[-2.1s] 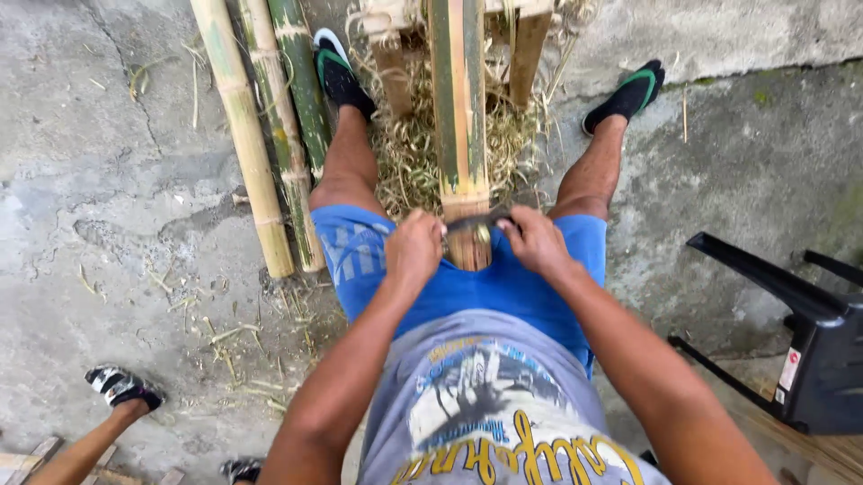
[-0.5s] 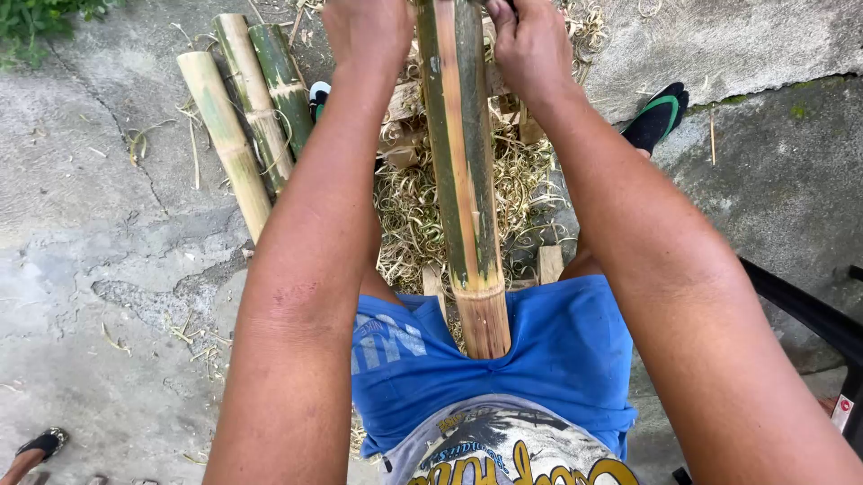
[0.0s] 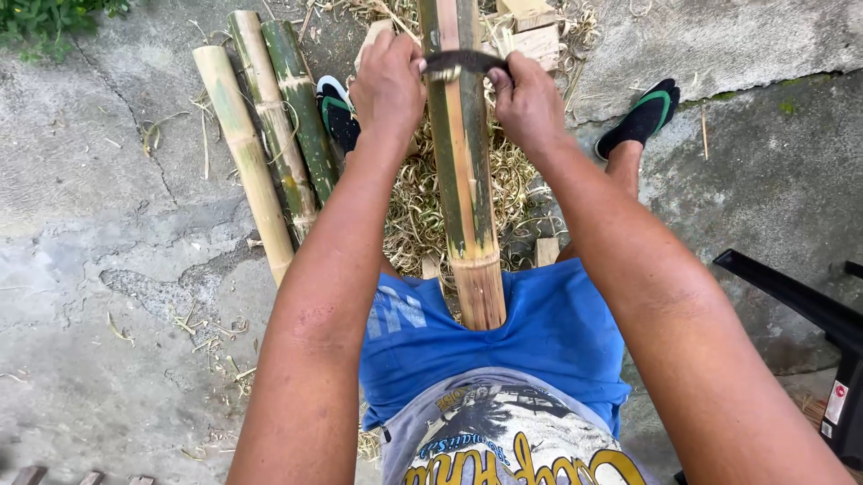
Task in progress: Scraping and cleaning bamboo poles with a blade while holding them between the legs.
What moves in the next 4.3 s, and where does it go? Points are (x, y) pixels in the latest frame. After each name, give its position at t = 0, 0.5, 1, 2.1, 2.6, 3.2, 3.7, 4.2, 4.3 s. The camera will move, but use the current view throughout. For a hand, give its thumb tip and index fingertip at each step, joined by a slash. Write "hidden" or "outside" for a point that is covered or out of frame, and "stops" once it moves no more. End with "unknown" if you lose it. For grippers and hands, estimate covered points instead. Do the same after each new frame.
curved metal blade: (467, 61) (470, 194) (481, 299) (465, 93) (470, 177) (477, 294) (463, 182) (464, 192) (465, 212)
left hand: (421, 55)/(414, 63) (428, 199)/(425, 202) (446, 309)/(444, 309) (422, 87)/(415, 92) (431, 179)/(428, 181) (441, 297)/(439, 302) (418, 188)/(418, 191) (423, 197)/(418, 200) (425, 216)/(421, 219)
right hand: (495, 66)/(508, 82) (496, 197)/(510, 201) (507, 301)/(513, 297) (493, 101)/(505, 112) (494, 180)/(507, 186) (503, 291)/(514, 290) (490, 186)/(504, 191) (486, 194)/(503, 200) (490, 209)/(504, 214)

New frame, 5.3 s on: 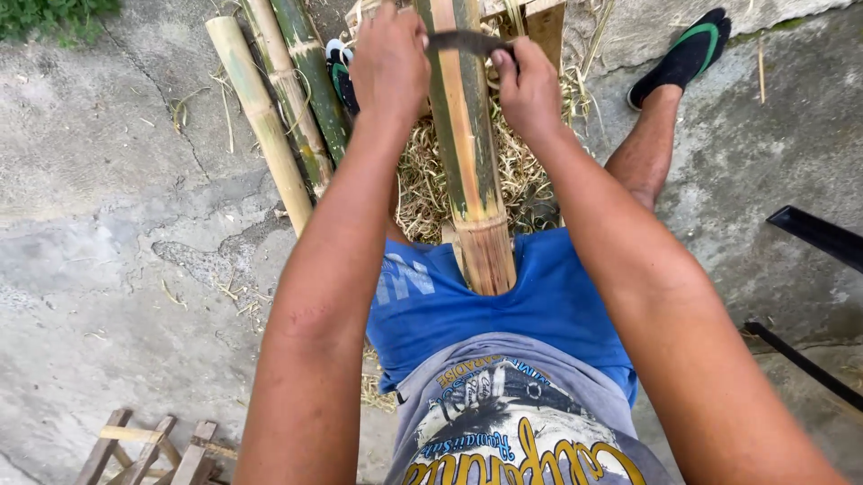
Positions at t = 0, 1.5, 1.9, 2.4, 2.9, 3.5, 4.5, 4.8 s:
curved metal blade: (468, 42) (502, 209) (469, 21) outside (490, 140) (491, 169) (485, 188) (496, 270)
left hand: (420, 34)/(417, 45) (464, 225)/(462, 224) (423, 17)/(417, 23) outside (454, 139)/(449, 144) (449, 172)/(448, 174) (440, 191)/(438, 197) (460, 287)/(456, 279)
right hand: (498, 55)/(505, 65) (524, 213)/(533, 210) (499, 34)/(507, 50) (497, 0)/(502, 13) (514, 145)/(524, 152) (518, 167)/(529, 171) (513, 187)/(525, 191) (528, 264)/(535, 262)

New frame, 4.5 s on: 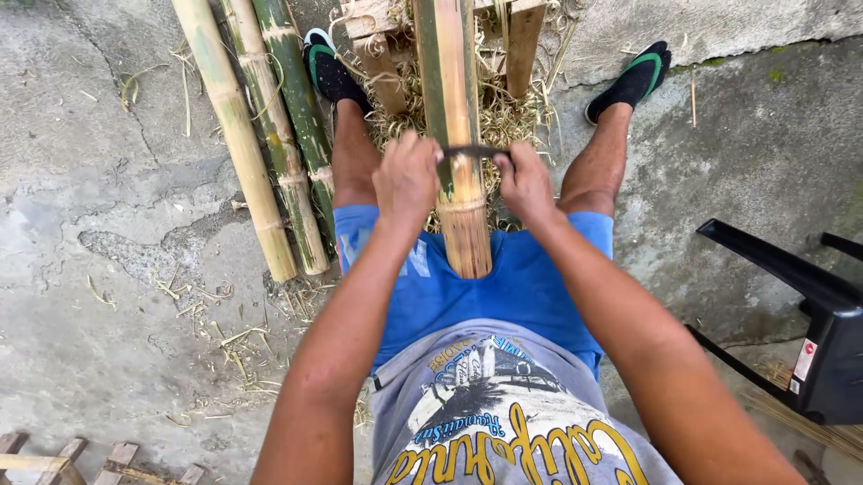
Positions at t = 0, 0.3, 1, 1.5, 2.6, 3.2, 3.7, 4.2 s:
curved metal blade: (475, 151) (480, 234) (519, 107) (459, 83) hidden outside (448, 35) outside
long partly scraped bamboo pole: (449, 70) (449, 70) (441, 85) (436, 60) (447, 22) stops
left hand: (436, 147)/(433, 154) (448, 245)/(445, 237) (460, 203)/(415, 165) (447, 172)/(392, 131) outside outside (400, 46)/(398, 60) outside
right hand: (499, 154)/(509, 160) (508, 232)/(514, 232) (532, 139)/(517, 157) (489, 107)/(492, 121) outside outside (474, 46)/(495, 61) outside

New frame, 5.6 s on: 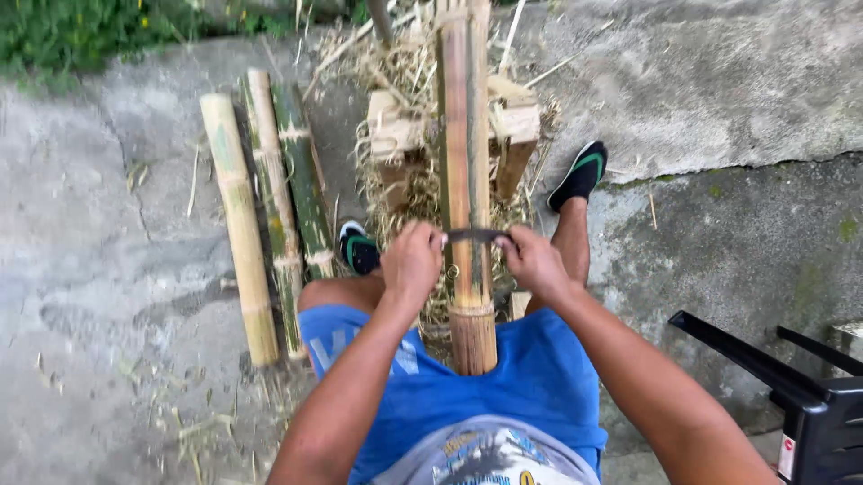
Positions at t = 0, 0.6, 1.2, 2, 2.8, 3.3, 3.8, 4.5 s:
curved metal blade: (476, 234) (470, 49) (469, 25) (477, 217) (477, 149) (474, 124) (472, 99) (474, 233)
left hand: (438, 228)/(434, 233) (434, 51)/(426, 56) (424, 23)/(416, 30) (439, 220)/(432, 226) (441, 148)/(435, 158) unknown
right hand: (499, 236)/(510, 241) (496, 56)/(509, 70) (494, 32)/(501, 42) (502, 220)/(514, 224) (500, 155)/(511, 166) (503, 85)/(506, 92) (497, 102)/(503, 107) (495, 236)/(509, 241)

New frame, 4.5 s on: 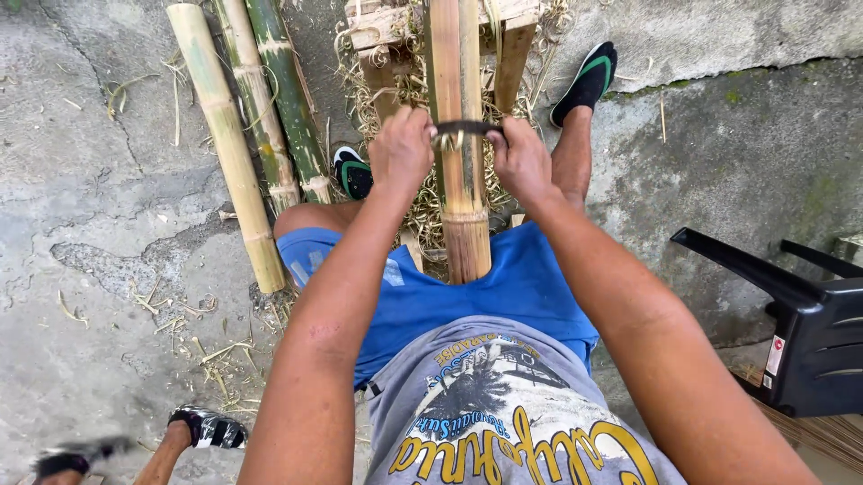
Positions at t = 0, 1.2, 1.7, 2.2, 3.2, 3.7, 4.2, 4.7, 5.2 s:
curved metal blade: (468, 127) hidden hidden outside (463, 133) (446, 16) outside outside outside
right hand: (491, 130)/(506, 135) outside outside outside (487, 133)/(502, 138) outside outside outside outside

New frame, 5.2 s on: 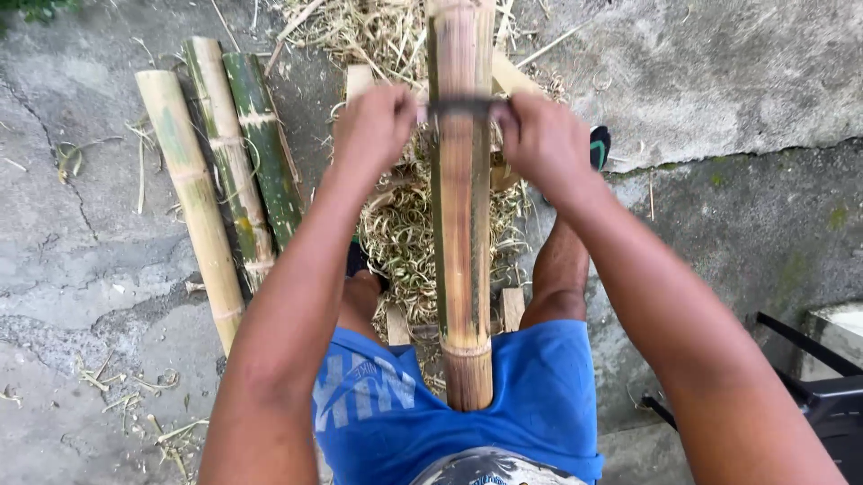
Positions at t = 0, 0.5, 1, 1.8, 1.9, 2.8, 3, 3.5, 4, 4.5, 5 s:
curved metal blade: (467, 105) outside (476, 88) (475, 297) (474, 332) (496, 197) (500, 251) (496, 222) (485, 221) (485, 284) (486, 266)
left hand: (407, 97)/(408, 111) outside (421, 92)/(415, 101) (434, 298)/(431, 301) (437, 328)/(435, 330) (460, 200)/(450, 208) (470, 254)/(457, 261) (458, 226)/(453, 231) (449, 223)/(440, 226) (448, 282)/(443, 283) (454, 265)/(443, 267)
right hand: (502, 99)/(521, 115) outside (509, 96)/(527, 107) (499, 296)/(513, 300) (501, 325)/(514, 327) (518, 200)/(529, 208) (519, 254)/(529, 259) (524, 229)/(535, 230) (509, 228)/(525, 233) (512, 287)/(525, 291) (511, 267)/(524, 270)

